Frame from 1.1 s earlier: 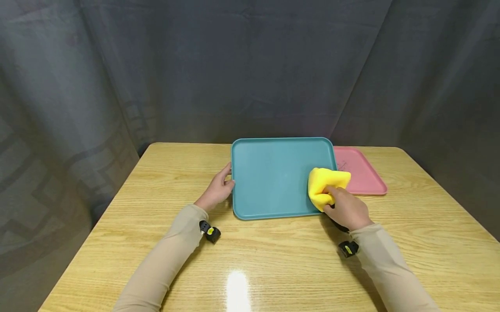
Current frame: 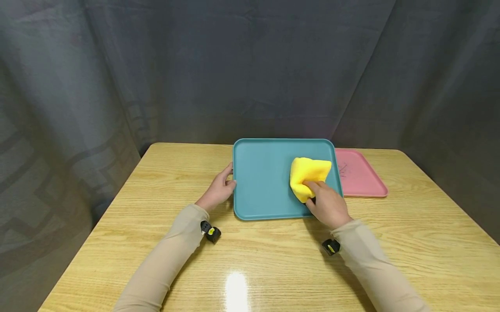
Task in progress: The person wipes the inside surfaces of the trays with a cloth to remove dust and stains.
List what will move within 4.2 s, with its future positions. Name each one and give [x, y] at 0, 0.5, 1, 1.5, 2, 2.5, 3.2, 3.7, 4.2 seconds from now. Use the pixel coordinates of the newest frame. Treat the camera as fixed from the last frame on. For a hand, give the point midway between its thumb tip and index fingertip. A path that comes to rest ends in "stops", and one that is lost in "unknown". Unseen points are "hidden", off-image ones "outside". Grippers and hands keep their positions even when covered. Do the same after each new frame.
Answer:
yellow cloth: [308, 177] [291, 179] [274, 181] [261, 185] [254, 190] [256, 196] [276, 196] [294, 195] [315, 194]
right hand: [311, 192] [295, 195] [278, 198] [266, 203] [258, 208] [263, 215] [283, 216] [303, 214] [321, 213]

